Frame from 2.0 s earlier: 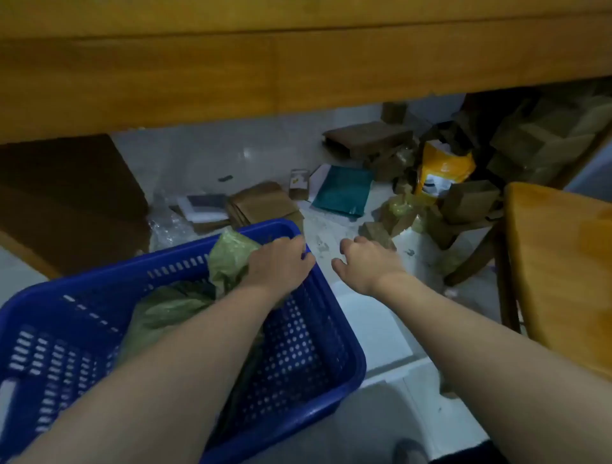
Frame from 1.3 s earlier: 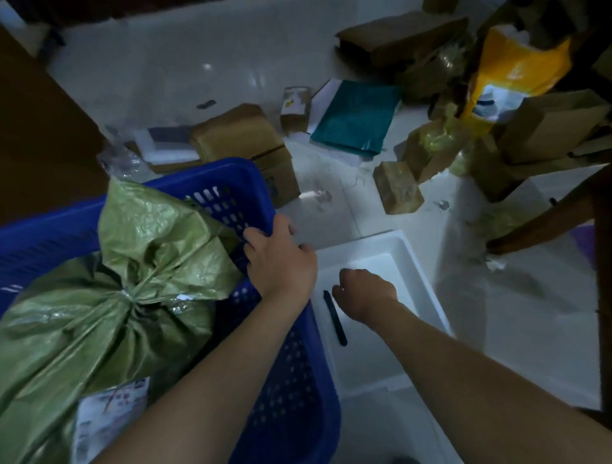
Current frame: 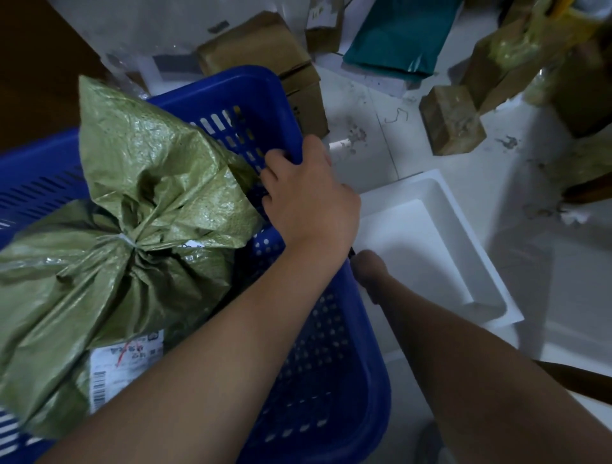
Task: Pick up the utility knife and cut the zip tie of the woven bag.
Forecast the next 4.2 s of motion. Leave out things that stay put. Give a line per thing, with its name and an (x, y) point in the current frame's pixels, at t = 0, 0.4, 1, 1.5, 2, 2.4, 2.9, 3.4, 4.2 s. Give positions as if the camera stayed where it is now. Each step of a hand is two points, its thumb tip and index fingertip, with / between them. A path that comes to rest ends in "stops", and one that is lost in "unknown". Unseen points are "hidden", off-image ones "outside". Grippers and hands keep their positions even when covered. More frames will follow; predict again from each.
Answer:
black utility knife: (352, 255) (359, 181) (138, 207) (149, 191) outside outside outside outside outside
green woven bag: (115, 277) (115, 277) (115, 277) (145, 298) (107, 325) (29, 338) (49, 304) (42, 291) (55, 284)
left hand: (329, 187)/(322, 163) (320, 150)/(315, 144) (63, 236)/(63, 211) (160, 243)/(147, 225) (12, 260)/(47, 256) outside/(14, 300) outside/(17, 269) outside outside/(11, 253)
right hand: (353, 258)/(346, 268) (370, 188)/(361, 204) (170, 210)/(161, 228) (173, 200)/(159, 198) (27, 248)/(5, 252) outside outside outside (9, 318)/outside

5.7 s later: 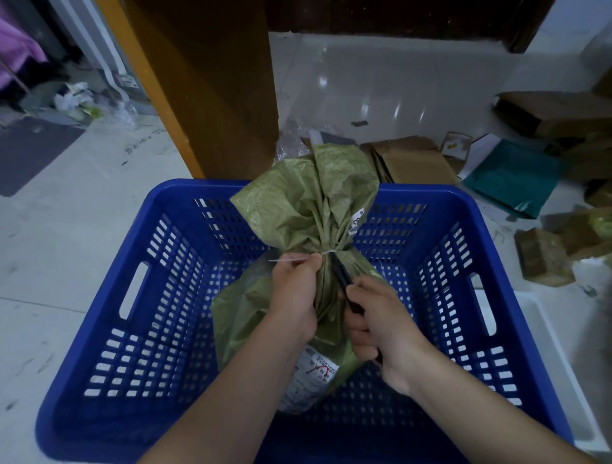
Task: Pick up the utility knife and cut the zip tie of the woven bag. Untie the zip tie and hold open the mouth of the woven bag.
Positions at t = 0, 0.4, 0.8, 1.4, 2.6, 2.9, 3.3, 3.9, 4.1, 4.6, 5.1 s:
black utility knife: (349, 292) (355, 301) (345, 271) (360, 291) (375, 288) (372, 289) (400, 296) (386, 270) hidden hidden hidden
green woven bag: (316, 282) (313, 285) (319, 284) (321, 283) (324, 283) (321, 276) (286, 278) (325, 282) (343, 283) (337, 280) (335, 286)
white zip tie: (314, 255) (314, 255) (314, 255) (314, 255) (302, 277) (291, 258) (212, 260) (277, 257) (303, 257) (238, 249) hidden
left hand: (319, 258)/(316, 259) (324, 261)/(321, 262) (331, 264)/(326, 263) (329, 252)/(330, 257) (327, 259)/(344, 263) (307, 246)/(324, 244) (237, 237)/(251, 231) (307, 251)/(322, 252) (347, 264)/(351, 260) (254, 247)/(263, 249) (359, 317)/(362, 279)
right hand: (349, 292)/(351, 303) (341, 275)/(346, 296) (348, 282)/(349, 298) (348, 269)/(346, 285) (369, 266)/(361, 282) (356, 266)/(341, 278) (390, 280)/(368, 278) (341, 277)/(360, 232) (338, 257)/(348, 239) (364, 247)/(359, 246) (349, 252)/(339, 251)

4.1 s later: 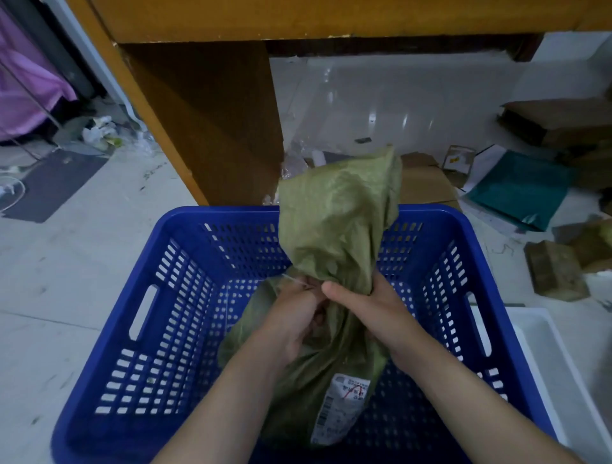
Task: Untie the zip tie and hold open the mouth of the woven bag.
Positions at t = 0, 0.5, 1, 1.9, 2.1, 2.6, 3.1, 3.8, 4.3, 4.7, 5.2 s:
black utility knife: hidden hidden hidden hidden hidden (417, 190) (328, 142) (548, 255) (511, 212) (478, 172) (431, 116)
green woven bag: (330, 306) (326, 302) (323, 309) (332, 307) (334, 304) (310, 287) (302, 319) (319, 288) (302, 279) (349, 339) (340, 347)
white zip tie: (295, 279) (235, 273) hidden hidden hidden hidden hidden hidden hidden hidden hidden
left hand: (336, 287)/(339, 282) (249, 271)/(257, 273) (345, 340)/(349, 301) (328, 221)/(350, 211) (320, 216)/(343, 213) (266, 186)/(312, 195) (258, 224)/(231, 205) (230, 144)/(276, 151) (223, 162)/(276, 161) (290, 245)/(226, 222) (321, 207)/(330, 180)
right hand: (321, 282)/(335, 263) (351, 270)/(347, 269) (336, 276)/(327, 275) (308, 198)/(320, 186) (305, 196)/(314, 177) (304, 289)/(360, 193) (306, 195)/(322, 222) (432, 244)/(479, 248) (426, 302)/(414, 304) (378, 203)/(388, 225) (386, 213)/(368, 162)

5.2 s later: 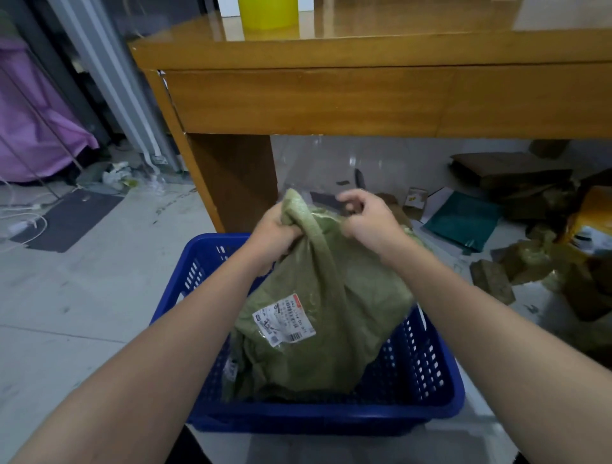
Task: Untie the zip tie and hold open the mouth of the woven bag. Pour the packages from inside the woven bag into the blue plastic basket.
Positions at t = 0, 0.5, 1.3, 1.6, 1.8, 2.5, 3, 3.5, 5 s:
black utility knife: (360, 182) (323, 170) (352, 192) (375, 159) (384, 184) hidden hidden hidden hidden
green woven bag: (320, 301) (290, 256) (299, 263) (295, 254) (295, 213) (285, 218) (288, 221) (285, 193) (346, 179)
left hand: (308, 226)/(313, 212) (241, 180)/(232, 150) (326, 254)/(314, 236) (299, 211)/(297, 218) (288, 171)/(285, 166) (261, 177)/(254, 161) (309, 213)/(282, 188) (276, 170)/(234, 149) (245, 206)/(247, 194)
right hand: (341, 228)/(332, 203) (320, 193)/(303, 190) (329, 173)/(317, 162) (337, 178)/(351, 139) (338, 223)/(357, 186) (327, 186)/(320, 194) (311, 162)/(299, 172) (323, 176)/(320, 177) (439, 146)/(398, 155)

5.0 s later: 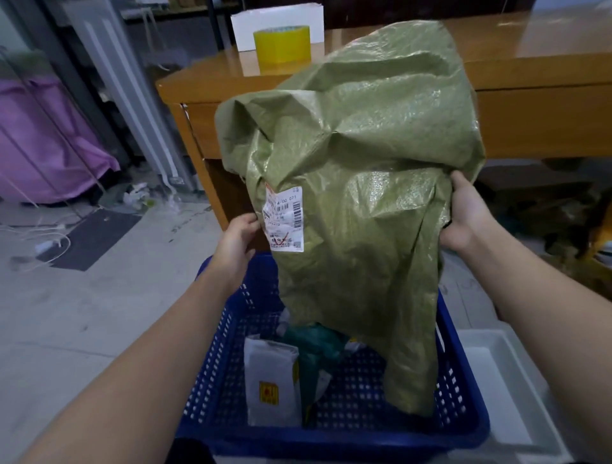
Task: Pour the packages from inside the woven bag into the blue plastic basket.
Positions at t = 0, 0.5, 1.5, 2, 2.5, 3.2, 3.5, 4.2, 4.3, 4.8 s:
green woven bag: (359, 201) (341, 192) (351, 307) (354, 321) (351, 311) (331, 235) (315, 243) (343, 268) (338, 262) (333, 252)
left hand: (261, 229)/(262, 216) (283, 229)/(281, 213) (269, 312)/(274, 276) (291, 247)/(296, 246) (326, 232)/(293, 205) (308, 257)/(299, 256) (261, 254)/(244, 252) (319, 255)/(323, 253) (333, 253)/(336, 257) (295, 257)/(298, 260)
right hand: (450, 168)/(410, 177) (391, 218)/(405, 216) (415, 277)/(423, 275) (340, 277)/(354, 255) (350, 264)/(346, 264) (383, 218)/(360, 229) (380, 213)/(355, 228) (393, 227)/(373, 238) (388, 226)/(367, 238) (379, 227)/(367, 227)

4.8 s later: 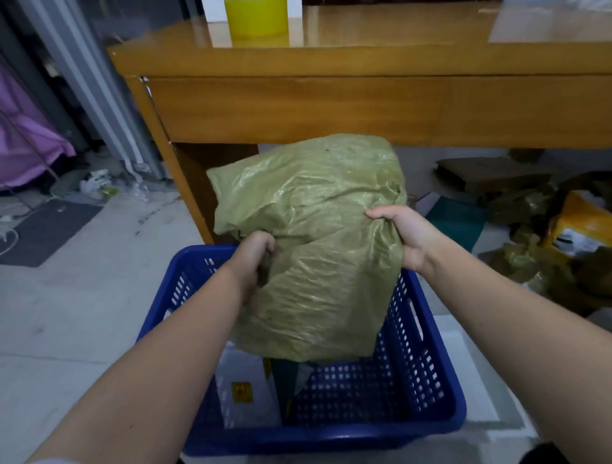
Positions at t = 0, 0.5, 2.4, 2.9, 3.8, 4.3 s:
black utility knife: hidden (391, 173) hidden hidden (356, 209) (390, 211)
green woven bag: (316, 244) (299, 254) (331, 272) (321, 260) (335, 284) (354, 270)
left hand: (275, 250)/(278, 253) (269, 218)/(278, 233) (309, 260)/(319, 266) (296, 264)/(299, 270) (289, 239)/(299, 219) (346, 274)/(333, 248)
right hand: (363, 218)/(351, 217) (330, 243)/(369, 180) (365, 269)/(376, 261) (346, 260)/(339, 243) (366, 256)/(342, 259) (349, 226)/(353, 221)

